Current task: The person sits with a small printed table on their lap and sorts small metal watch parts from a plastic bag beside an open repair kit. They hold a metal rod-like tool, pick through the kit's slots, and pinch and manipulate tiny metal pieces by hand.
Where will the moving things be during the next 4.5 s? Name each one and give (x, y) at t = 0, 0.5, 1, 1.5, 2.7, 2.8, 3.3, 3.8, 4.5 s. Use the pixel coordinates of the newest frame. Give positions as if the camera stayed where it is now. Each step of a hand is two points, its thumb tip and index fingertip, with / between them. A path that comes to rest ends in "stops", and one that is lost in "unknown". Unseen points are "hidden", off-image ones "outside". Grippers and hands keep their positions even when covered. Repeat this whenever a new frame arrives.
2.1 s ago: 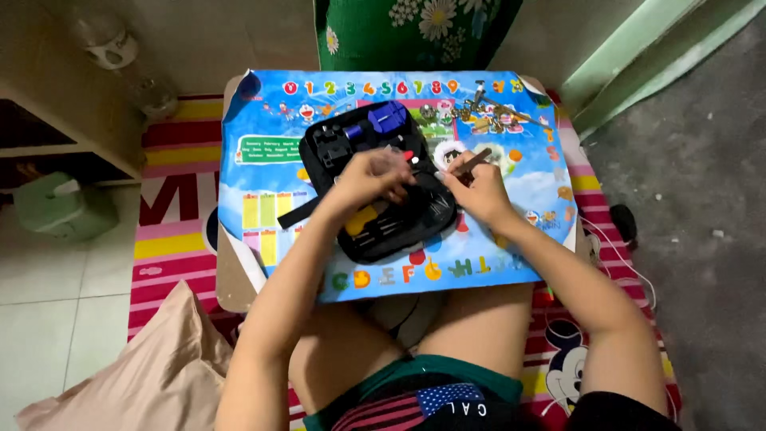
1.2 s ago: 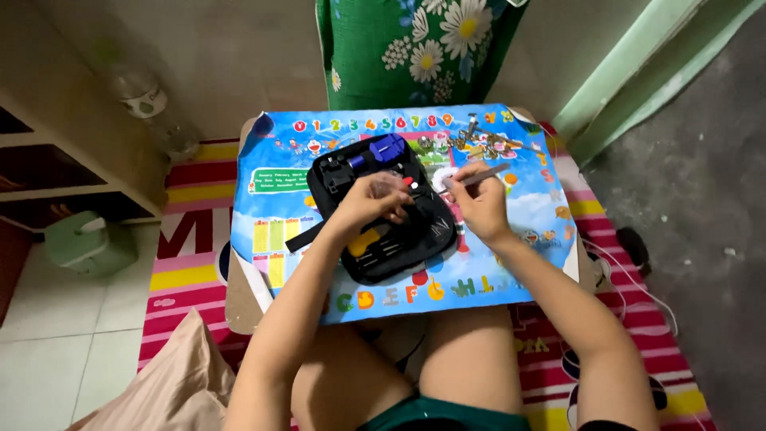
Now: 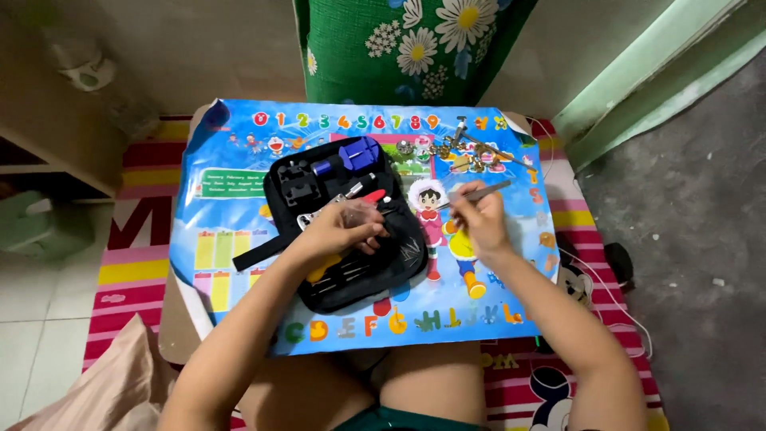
metal tweezers: (475, 195) (449, 212) (447, 213) (448, 218) (441, 235) (436, 238) (435, 242) (431, 245) (459, 236)
small clear plastic bag: (359, 215) (364, 218) (361, 217) (365, 223) (370, 231) (370, 231) (370, 233) (368, 232) (379, 240)
left hand: (380, 228)/(382, 217) (383, 233)/(387, 227) (379, 230)/(383, 226) (384, 234)/(387, 230) (385, 246)/(388, 240) (386, 247)/(390, 240) (385, 248)/(389, 240) (384, 246)/(388, 239) (391, 259)/(397, 250)
right hand: (450, 195)/(457, 195) (425, 219)/(430, 218) (423, 225)/(428, 222) (424, 226)/(429, 222) (417, 239)/(419, 240) (411, 242)/(415, 243) (411, 246)/(417, 247) (412, 249)/(415, 250) (435, 230)/(438, 235)

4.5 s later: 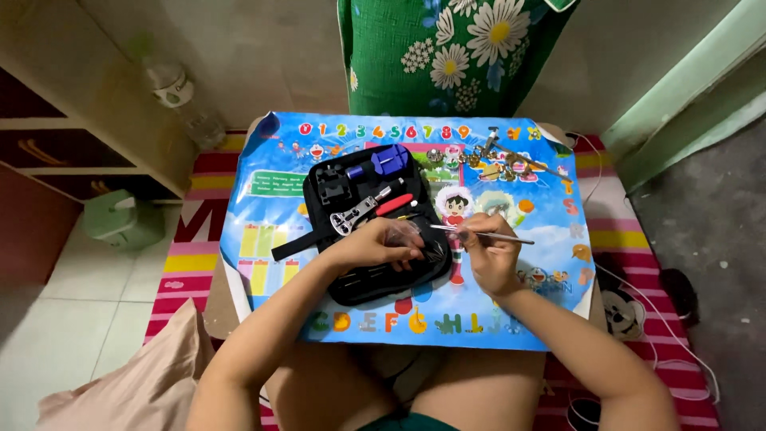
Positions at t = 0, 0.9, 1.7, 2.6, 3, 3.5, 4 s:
metal tweezers: (482, 233) (475, 233) (484, 227) (489, 229) (478, 226) (475, 226) (467, 235)
right hand: (457, 227)/(461, 232) (452, 229)/(459, 228) (453, 223)/(453, 226) (472, 224)/(468, 229) (460, 221)/(459, 226) (452, 232)/(456, 235) (446, 238)/(451, 242)

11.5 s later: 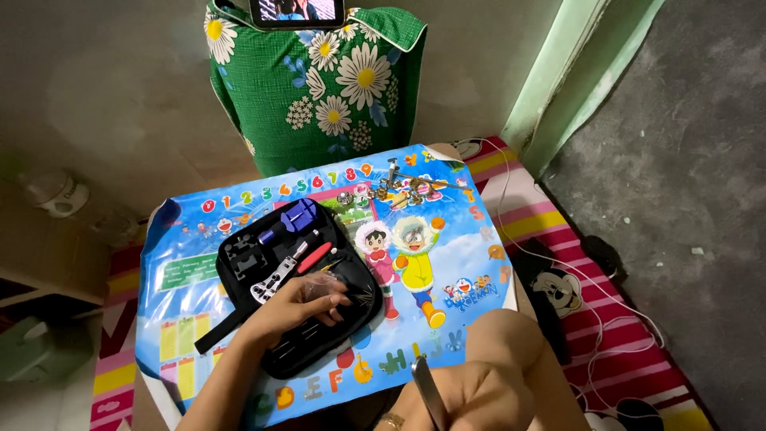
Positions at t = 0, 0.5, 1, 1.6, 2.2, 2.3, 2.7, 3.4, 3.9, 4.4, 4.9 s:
metal tweezers: hidden hidden (426, 395) (427, 391) (434, 394) (436, 396) (436, 397) (451, 391) (458, 394) (448, 389) (451, 399)

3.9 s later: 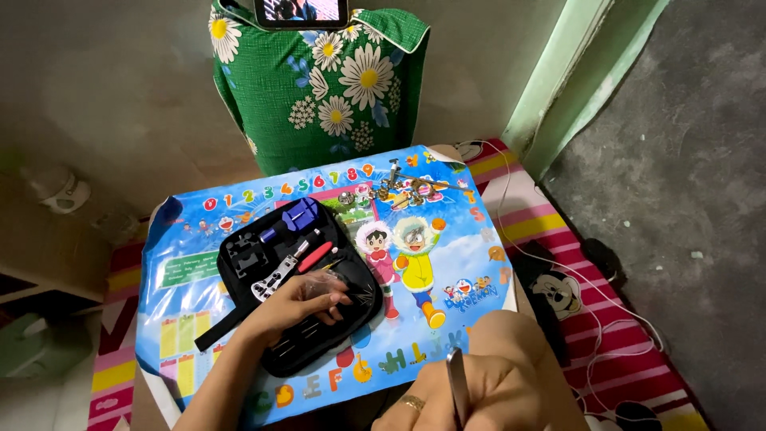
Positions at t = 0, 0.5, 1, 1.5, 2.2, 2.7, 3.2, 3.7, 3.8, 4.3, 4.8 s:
metal tweezers: (460, 393) (450, 388) (453, 398) (453, 395) (454, 398) (450, 400) (441, 394) (433, 389) (436, 386) (431, 383) (334, 350)
right hand: outside outside (443, 416)/(461, 427) (447, 417)/(462, 428) (445, 417)/(460, 428) outside (442, 430)/outside outside outside outside (317, 345)/(344, 381)

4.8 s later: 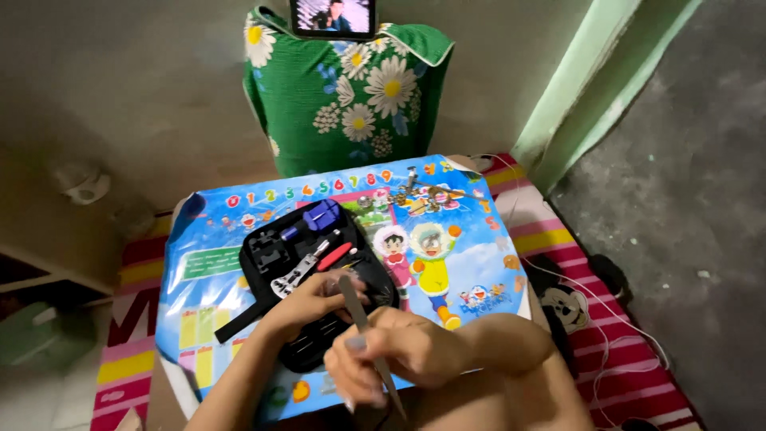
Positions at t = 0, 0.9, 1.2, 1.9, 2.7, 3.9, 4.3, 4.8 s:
metal tweezers: (372, 345) (397, 286) (407, 267) (391, 263) (395, 268) (401, 272) (400, 280) (397, 278)
left hand: (352, 299)/(362, 290) (351, 295)/(358, 289) (352, 293)/(360, 289) (350, 288)/(352, 292) (343, 286)/(347, 281) (343, 285)/(346, 280) (346, 290)/(348, 284) (348, 292)/(352, 285)
right hand: (357, 340)/(382, 376) (376, 285)/(374, 282) (382, 274)/(386, 271) (375, 265)/(380, 273) (374, 279)/(375, 277) (377, 284)/(379, 287) stops

